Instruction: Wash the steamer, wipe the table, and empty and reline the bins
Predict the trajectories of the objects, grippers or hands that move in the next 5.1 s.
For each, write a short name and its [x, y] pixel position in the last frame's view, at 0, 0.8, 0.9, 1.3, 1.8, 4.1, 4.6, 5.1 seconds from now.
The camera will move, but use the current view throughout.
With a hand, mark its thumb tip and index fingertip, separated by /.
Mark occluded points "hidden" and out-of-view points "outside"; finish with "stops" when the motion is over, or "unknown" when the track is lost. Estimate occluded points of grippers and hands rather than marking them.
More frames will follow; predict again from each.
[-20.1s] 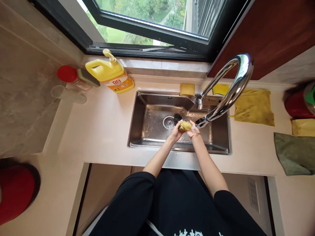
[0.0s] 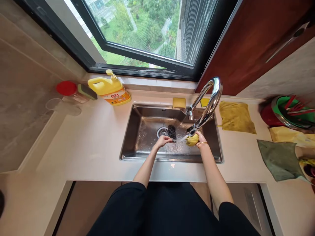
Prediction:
yellow cleaning cloth: [192, 140] [189, 145] [188, 145] [176, 137] [183, 140] hidden hidden [174, 147]
left hand: [172, 140]/[171, 141] [189, 131]/[188, 132] [187, 132]/[187, 132] [173, 130]/[178, 133] [176, 130]/[179, 134] unknown

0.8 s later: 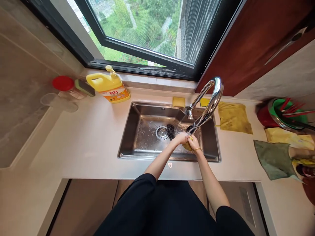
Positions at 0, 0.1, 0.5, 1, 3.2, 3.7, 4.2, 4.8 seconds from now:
yellow cleaning cloth: [188, 144] [187, 144] [175, 135] [182, 139] hidden hidden [173, 146] [175, 143]
left hand: [188, 131]/[187, 131] [186, 131]/[187, 131] [172, 129]/[177, 132] [176, 129]/[179, 133] unknown

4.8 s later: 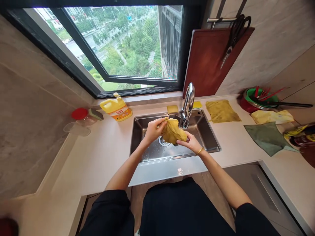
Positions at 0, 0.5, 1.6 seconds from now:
yellow cleaning cloth: [173, 132] [179, 134] [186, 92]
left hand: [167, 122]/[169, 119] [173, 116]/[176, 118] [182, 65]/[182, 66]
right hand: [177, 142]/[178, 136] [183, 138]/[184, 130] [208, 79]/[214, 77]

